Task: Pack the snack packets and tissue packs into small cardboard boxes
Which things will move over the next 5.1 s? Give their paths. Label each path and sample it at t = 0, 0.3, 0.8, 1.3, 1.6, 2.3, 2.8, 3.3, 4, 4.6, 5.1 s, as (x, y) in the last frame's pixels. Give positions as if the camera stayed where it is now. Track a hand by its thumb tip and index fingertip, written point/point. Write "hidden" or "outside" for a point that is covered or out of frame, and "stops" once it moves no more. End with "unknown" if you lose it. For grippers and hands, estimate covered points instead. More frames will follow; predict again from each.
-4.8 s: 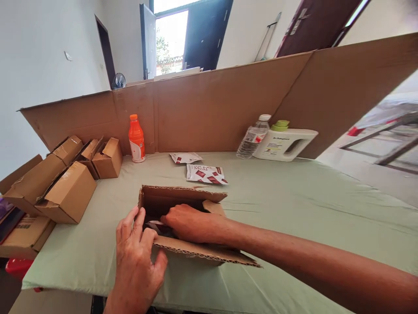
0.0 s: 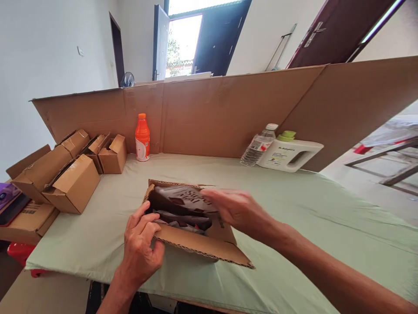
small cardboard box: (191, 225) (194, 226) (193, 226) (194, 226) (192, 224) (196, 226) (194, 225) (189, 222) (191, 218) (188, 219) (106, 185)
white Super Meal packet: (186, 199) (174, 209) (172, 213) (171, 213) (178, 213) (171, 213) (181, 213) (181, 213) hidden hidden hidden
left hand: (150, 237)/(163, 235) (150, 238)/(164, 236) (151, 236)/(163, 235) (151, 237)/(164, 236) (151, 236)/(164, 235) (152, 235)/(164, 236) (150, 238)/(163, 237) (148, 227)/(145, 211) (150, 213)/(148, 195) (154, 230)/(157, 213) (110, 201)/(105, 189)
right hand: (210, 198)/(197, 202) (188, 207)/(176, 201) (192, 215)/(182, 220) (186, 213)/(172, 212) (202, 207)/(190, 209) (186, 214)/(185, 223) (202, 204)/(195, 206) (220, 219)/(211, 221) (229, 198)/(207, 200) unknown

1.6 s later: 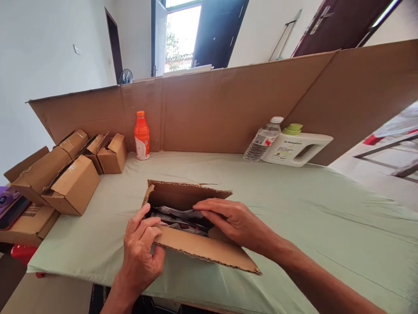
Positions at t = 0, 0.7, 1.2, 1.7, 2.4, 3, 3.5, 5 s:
small cardboard box: (195, 227) (199, 228) (197, 227) (192, 224) (194, 220) (190, 221) (106, 185) (94, 180)
left hand: (152, 239)/(166, 238) (153, 237)/(166, 239) (151, 240)/(165, 239) (149, 229)/(146, 213) (151, 214)/(149, 196) (156, 232)/(158, 214) (110, 201)/(105, 190) (100, 193)/(97, 184)
right hand: (205, 208)/(192, 209) (189, 215)/(188, 223) (205, 205)/(198, 206) (225, 220)/(215, 222) (234, 197)/(210, 200) unknown

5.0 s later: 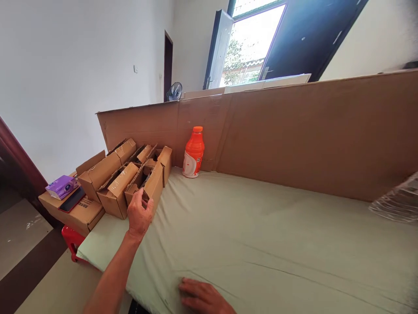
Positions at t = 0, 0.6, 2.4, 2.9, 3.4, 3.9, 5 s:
bunch of white snack packets: hidden (149, 179) (239, 180) (233, 206) stops
left hand: (147, 199)/(146, 189) (147, 204)/(153, 194) (150, 216)/(158, 211) (148, 177)/(152, 174) (151, 178)/(153, 178) (149, 178)/(154, 173) (155, 169)/(155, 166)

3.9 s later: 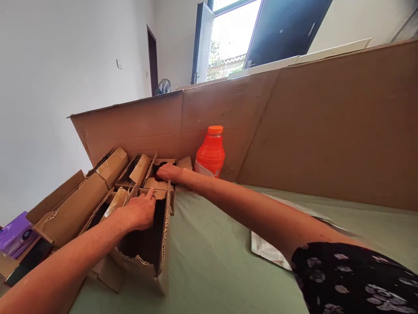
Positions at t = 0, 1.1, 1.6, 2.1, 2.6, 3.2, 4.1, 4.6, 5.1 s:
small cardboard box: (145, 240) (141, 234) (139, 238) (153, 246) stops
red snack packet: hidden hidden (157, 163) hidden hidden (223, 181) stops
bunch of red and white snack packets: hidden hidden hidden hidden hidden (114, 239) (103, 189) (345, 206) (311, 208)
taped cardboard box: (108, 222) (108, 222) (108, 222) (108, 222) (111, 237) (113, 241) (98, 239) (101, 231) (102, 238)
left hand: (147, 215)/(155, 202) (155, 196)/(154, 189) (154, 197)/(152, 189) (122, 200)/(131, 193) (92, 261)/(98, 242) (99, 283)/(110, 276) (94, 270)/(96, 269) (92, 271)/(85, 256) (76, 276)/(78, 264)
right hand: (158, 183)/(157, 178) (155, 181)/(153, 176) (169, 151)/(164, 153) unknown

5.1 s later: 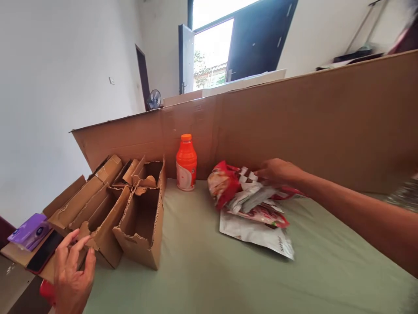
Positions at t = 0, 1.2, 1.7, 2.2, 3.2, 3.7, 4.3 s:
bunch of red and white snack packets: (253, 192) (246, 187) stops
bunch of cream and white snack packets: hidden (130, 180) (131, 180) (134, 182) (132, 178) (134, 174) (128, 164)
taped cardboard box: (104, 227) (114, 231) (114, 231) (114, 231) (114, 232) (107, 234) (107, 234)
left hand: (88, 244)/(89, 237) (129, 200)/(128, 193) (130, 201)/(129, 194) unknown
right hand: (255, 171)/(258, 177) (135, 182)/(132, 180) (137, 182)/(131, 179) (132, 183)/(132, 180) (132, 173)/(133, 171) (133, 168)/(136, 169) (132, 157)/(135, 158)

